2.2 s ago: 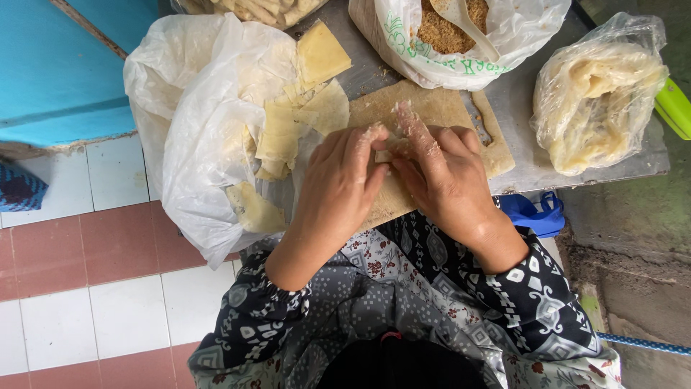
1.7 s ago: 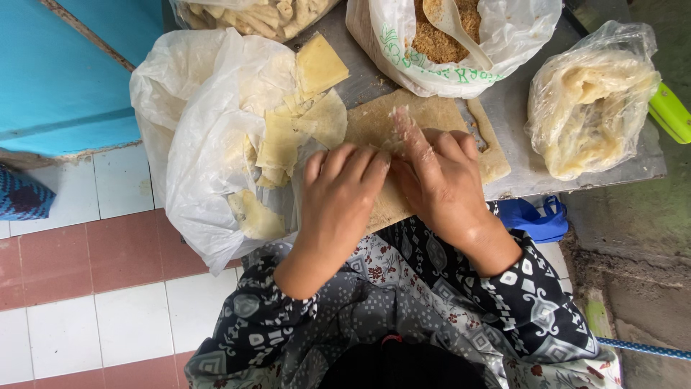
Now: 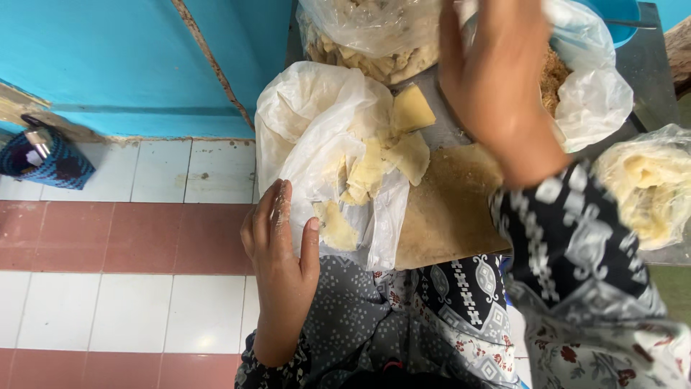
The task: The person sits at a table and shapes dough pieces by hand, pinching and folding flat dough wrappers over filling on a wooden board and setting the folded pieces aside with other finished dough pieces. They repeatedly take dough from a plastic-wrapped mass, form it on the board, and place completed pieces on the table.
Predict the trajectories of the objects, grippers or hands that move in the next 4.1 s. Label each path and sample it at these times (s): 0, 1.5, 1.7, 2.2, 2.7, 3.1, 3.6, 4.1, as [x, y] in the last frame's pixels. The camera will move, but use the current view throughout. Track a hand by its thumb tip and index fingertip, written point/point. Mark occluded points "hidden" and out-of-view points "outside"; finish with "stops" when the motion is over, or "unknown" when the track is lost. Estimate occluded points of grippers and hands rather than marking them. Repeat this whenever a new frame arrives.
small stack of yellow dough wrappers: [411, 109] [436, 155] [431, 168] [410, 131] stops
thin pale dough wrapper: hidden hidden hidden [404, 209] [444, 235] [508, 199] [442, 204] [441, 211]
left hand: [315, 221]/[287, 183] [401, 172]/[397, 156] [399, 189]/[402, 183] [389, 218]/[403, 214] [432, 220]/[436, 214] [492, 199]/[497, 181] [426, 204]/[426, 184] [421, 208]/[421, 187]
right hand: [446, 47]/[464, 2] [479, 145]/[492, 106] [475, 151]/[490, 115] [414, 223]/[420, 172] [471, 261]/[469, 231] [605, 208]/[600, 188] [638, 213]/[622, 203] [465, 219]/[446, 190]

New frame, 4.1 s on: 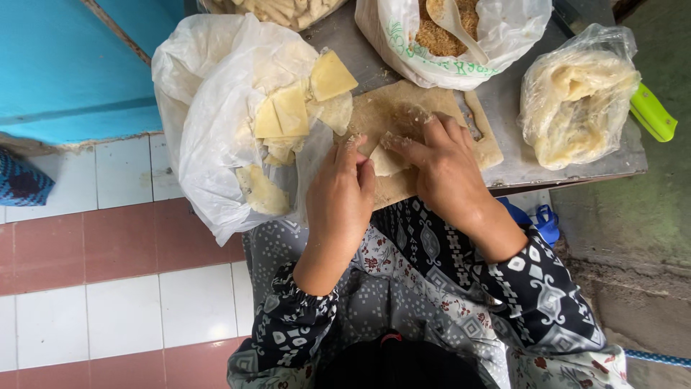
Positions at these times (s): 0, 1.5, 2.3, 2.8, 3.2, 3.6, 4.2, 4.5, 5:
white plastic spoon: [453, 22] [444, 17] [470, 27] [463, 36] [481, 62] [416, 161] [422, 158] [461, 34] [454, 22]
left hand: [367, 161]/[363, 138] [378, 169]/[373, 161] [377, 167]/[371, 160] [376, 168]/[371, 160] [373, 168]/[369, 158] [373, 169]/[369, 153] [383, 168]/[381, 149] [386, 166]/[381, 150] [382, 173]/[378, 165]
right hand: [415, 164]/[390, 137] [481, 20]/[478, 7] [508, 29]/[509, 30] [505, 34]/[517, 18] [530, 68]/[567, 20] [458, 171]/[481, 128] [467, 166]/[489, 133] [493, 53]/[524, 27] [417, 164]/[431, 102]

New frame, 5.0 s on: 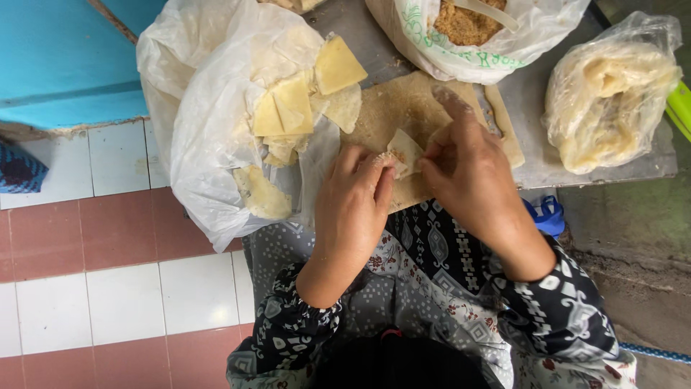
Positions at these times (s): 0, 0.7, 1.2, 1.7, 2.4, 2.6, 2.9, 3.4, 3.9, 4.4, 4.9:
left hand: [390, 171]/[387, 163] [394, 169]/[389, 159] [395, 169]/[388, 158] [391, 174]/[393, 166] [378, 177]/[384, 161] [389, 163]/[383, 153] [391, 168]/[385, 157] [390, 152]/[381, 147] [386, 156]/[379, 151] [374, 154]/[369, 149] [388, 158]/[393, 124]
right hand: [428, 161]/[446, 94] [432, 159]/[452, 85] [417, 159]/[432, 78] [425, 172]/[420, 116] [410, 169]/[434, 112] [402, 172]/[426, 120] [403, 161]/[440, 90] [404, 158]/[419, 98] [405, 161]/[420, 96] [399, 163]/[407, 114] [400, 159]/[410, 107]

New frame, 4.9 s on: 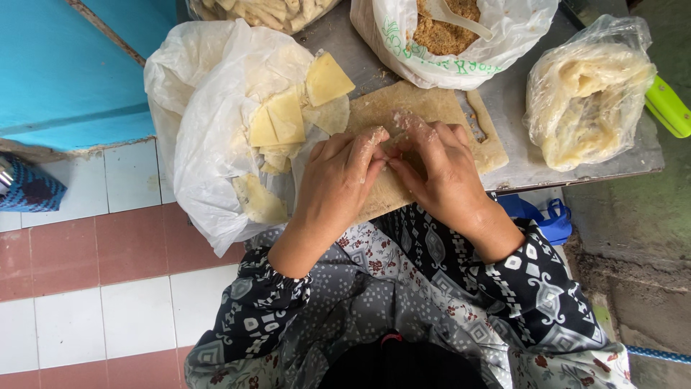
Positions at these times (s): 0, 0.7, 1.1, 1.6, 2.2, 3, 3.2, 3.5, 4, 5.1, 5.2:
small stack of yellow dough wrappers: [327, 80] [327, 80] [327, 80] [327, 80] [327, 80] [327, 80] [327, 80] [340, 81] [339, 89] [396, 130] [397, 130]
thin pale dough wrapper: [389, 155] [388, 153] [383, 151] [390, 146] [386, 129] hidden hidden hidden hidden hidden hidden
left hand: [381, 163]/[383, 131] [382, 157]/[378, 149] [383, 154]/[376, 125] [375, 145]/[382, 120] [305, 123]/[274, 65] [202, 67]/[160, 36] [215, 66]/[188, 37] [256, 76]/[247, 56] [348, 101]/[351, 91] [392, 118]/[388, 81] [394, 119]/[390, 83]
right hand: [393, 164]/[398, 114] [394, 162]/[408, 93] [395, 158]/[409, 97] [397, 153]/[409, 101] [398, 135]/[412, 62] unknown

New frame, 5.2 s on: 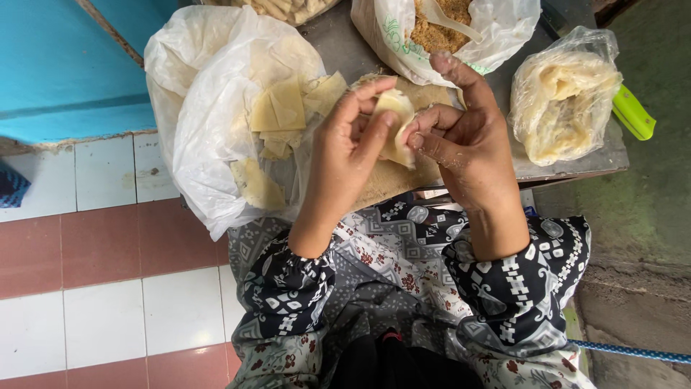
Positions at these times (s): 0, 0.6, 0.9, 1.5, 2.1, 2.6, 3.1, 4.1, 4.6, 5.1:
small stack of yellow dough wrappers: [393, 124] [373, 93] stops
thin pale dough wrapper: hidden [417, 166] [403, 160] [315, 143] [370, 168] [360, 183] [370, 163] hidden hidden [385, 146]
thin pale dough wrapper: hidden hidden hidden hidden [413, 124] [360, 134] [338, 267] [352, 231] [394, 193] [398, 183]
left hand: [390, 114]/[387, 79] [394, 135]/[373, 111] [390, 172]/[389, 155] [311, 154]/[311, 142] [363, 146]/[361, 131] [365, 143]/[361, 131] [339, 258]/[342, 260] [356, 220]/[347, 213] [380, 183]/[377, 161] [253, 160]/[241, 156]
right hand: [414, 138]/[440, 62] [429, 161]/[462, 97] [419, 163]/[435, 106] [384, 120]/[374, 90] [439, 128]/[447, 101] [421, 172]/[434, 126] [373, 211]/[355, 187] [369, 208]/[348, 164] [416, 178]/[415, 152] [424, 137]/[426, 107]

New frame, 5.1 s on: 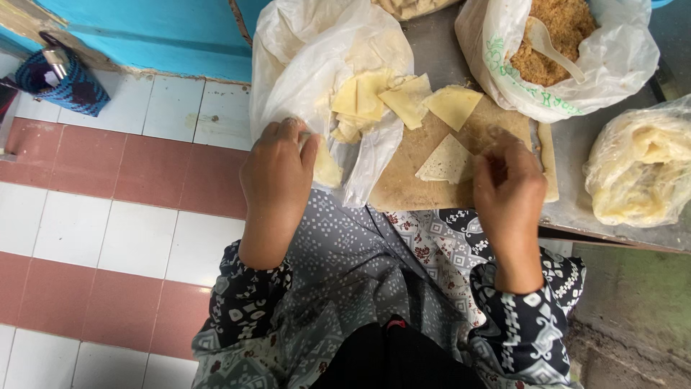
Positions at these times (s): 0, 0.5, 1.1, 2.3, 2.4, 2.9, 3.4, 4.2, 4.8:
torn dough wrapper scrap: [325, 164] [371, 157] [444, 198] [450, 181] [452, 172] [453, 177] [451, 179] [446, 175] [426, 170]
left hand: [315, 136]/[305, 129] [364, 154]/[359, 145] [432, 194]/[434, 172] [430, 189]/[430, 168] [429, 180]/[431, 167] [428, 184]/[428, 175] [416, 198]/[422, 185] [423, 220]/[425, 178] [421, 222]/[438, 183]
right hand: [484, 161]/[497, 133] [444, 185]/[454, 152] [454, 201]/[455, 190] [460, 184]/[466, 177] [460, 179]/[465, 168] [459, 187]/[481, 164] [488, 190]/[505, 173] [621, 191]/[606, 175] [451, 179]/[445, 153]

